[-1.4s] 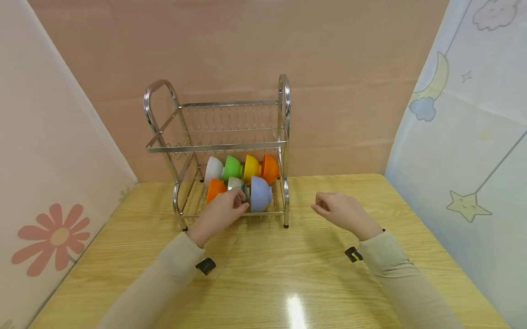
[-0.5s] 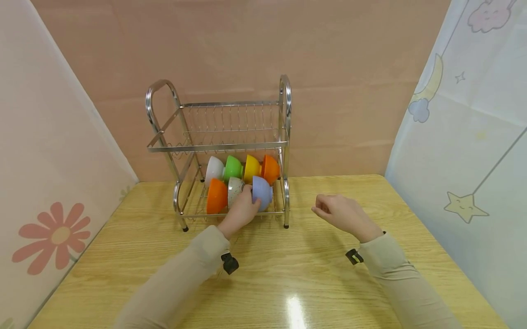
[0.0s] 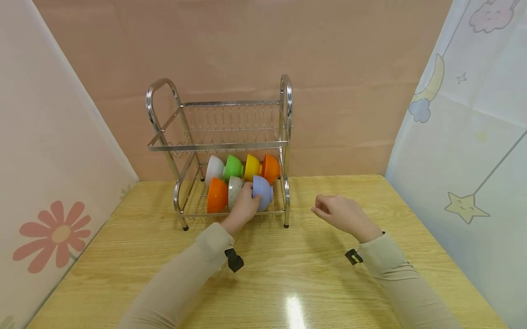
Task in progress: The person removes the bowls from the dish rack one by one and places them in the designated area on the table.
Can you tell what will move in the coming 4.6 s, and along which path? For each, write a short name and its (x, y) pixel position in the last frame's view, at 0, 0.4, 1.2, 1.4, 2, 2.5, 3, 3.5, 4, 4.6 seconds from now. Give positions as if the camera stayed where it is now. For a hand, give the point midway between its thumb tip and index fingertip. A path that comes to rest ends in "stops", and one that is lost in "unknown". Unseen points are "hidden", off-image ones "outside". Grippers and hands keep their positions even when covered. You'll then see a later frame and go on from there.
light blue bowl: (263, 192) (264, 190) (270, 189) (272, 188) (280, 206) (280, 217) stops
left hand: (262, 191) (264, 188) (270, 193) (274, 205) (274, 230) (273, 240) stops
right hand: (320, 214) (320, 213) (319, 213) (319, 213) (320, 213) (322, 214) (319, 207) (291, 230) (293, 239) (295, 241)

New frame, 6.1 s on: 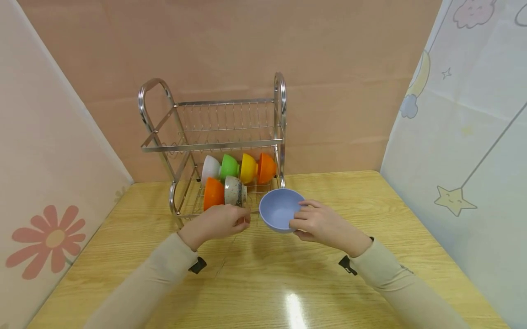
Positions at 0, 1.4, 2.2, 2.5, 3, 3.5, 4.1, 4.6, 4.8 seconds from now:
light blue bowl: (282, 210) (314, 168) (309, 182) (310, 185) (311, 184) stops
left hand: (251, 229) (254, 239) stops
right hand: (300, 233) (321, 185) (313, 192) (315, 193) (314, 194) (316, 198) (316, 196) (312, 191) (308, 204)

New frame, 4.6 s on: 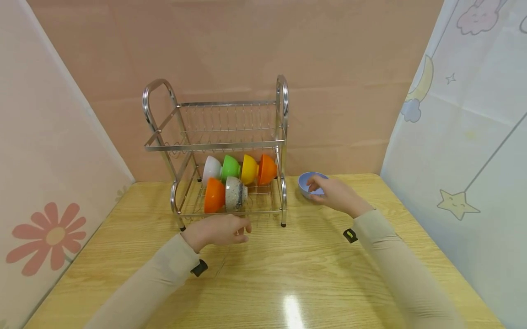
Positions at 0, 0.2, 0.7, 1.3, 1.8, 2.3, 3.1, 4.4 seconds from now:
left hand: (251, 240) (252, 241) (251, 242) (243, 211) (230, 187) (234, 185) stops
right hand: (313, 193) (308, 206) (300, 237) (305, 240) stops

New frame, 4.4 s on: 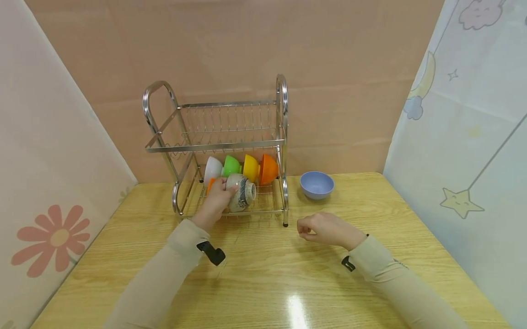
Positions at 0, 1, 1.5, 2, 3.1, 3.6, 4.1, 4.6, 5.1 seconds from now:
gray patterned ceramic bowl with dark rim: (240, 193) (272, 205) (275, 217) stops
left hand: (236, 184) (268, 227) (271, 238) (272, 242) (273, 237) stops
right hand: (307, 239) (308, 235) (308, 236) (311, 227) (285, 230) (286, 240) (289, 240) stops

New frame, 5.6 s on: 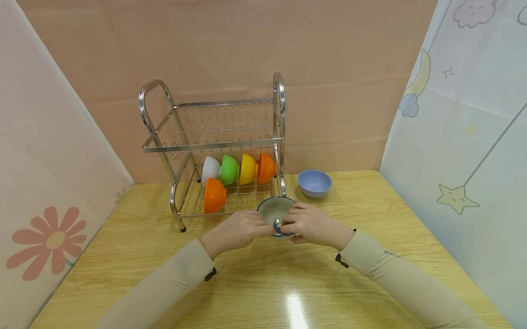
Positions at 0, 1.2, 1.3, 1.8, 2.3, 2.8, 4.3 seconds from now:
gray patterned ceramic bowl with dark rim: (278, 218) (280, 219) (280, 218) (281, 217) (281, 217) (285, 209) (314, 167)
left hand: (274, 236) (271, 214) (267, 203) (259, 225) (258, 246) stops
right hand: (291, 241) (294, 241) (294, 241) (296, 241) (295, 241) (301, 230) (313, 178)

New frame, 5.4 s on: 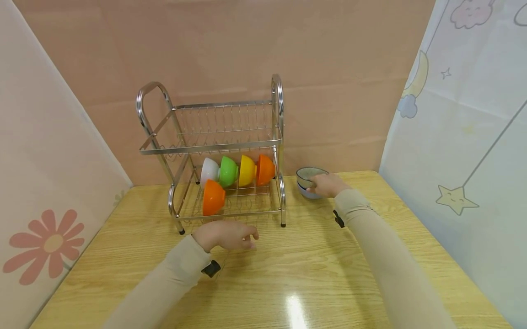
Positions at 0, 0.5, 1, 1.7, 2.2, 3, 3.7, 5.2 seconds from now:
left hand: (260, 249) (260, 251) (260, 250) (263, 250) (263, 250) (263, 251) (262, 252) (214, 193)
right hand: (311, 186) (311, 188) (313, 189) (316, 189) (316, 192) (306, 201) (306, 226) (303, 227)

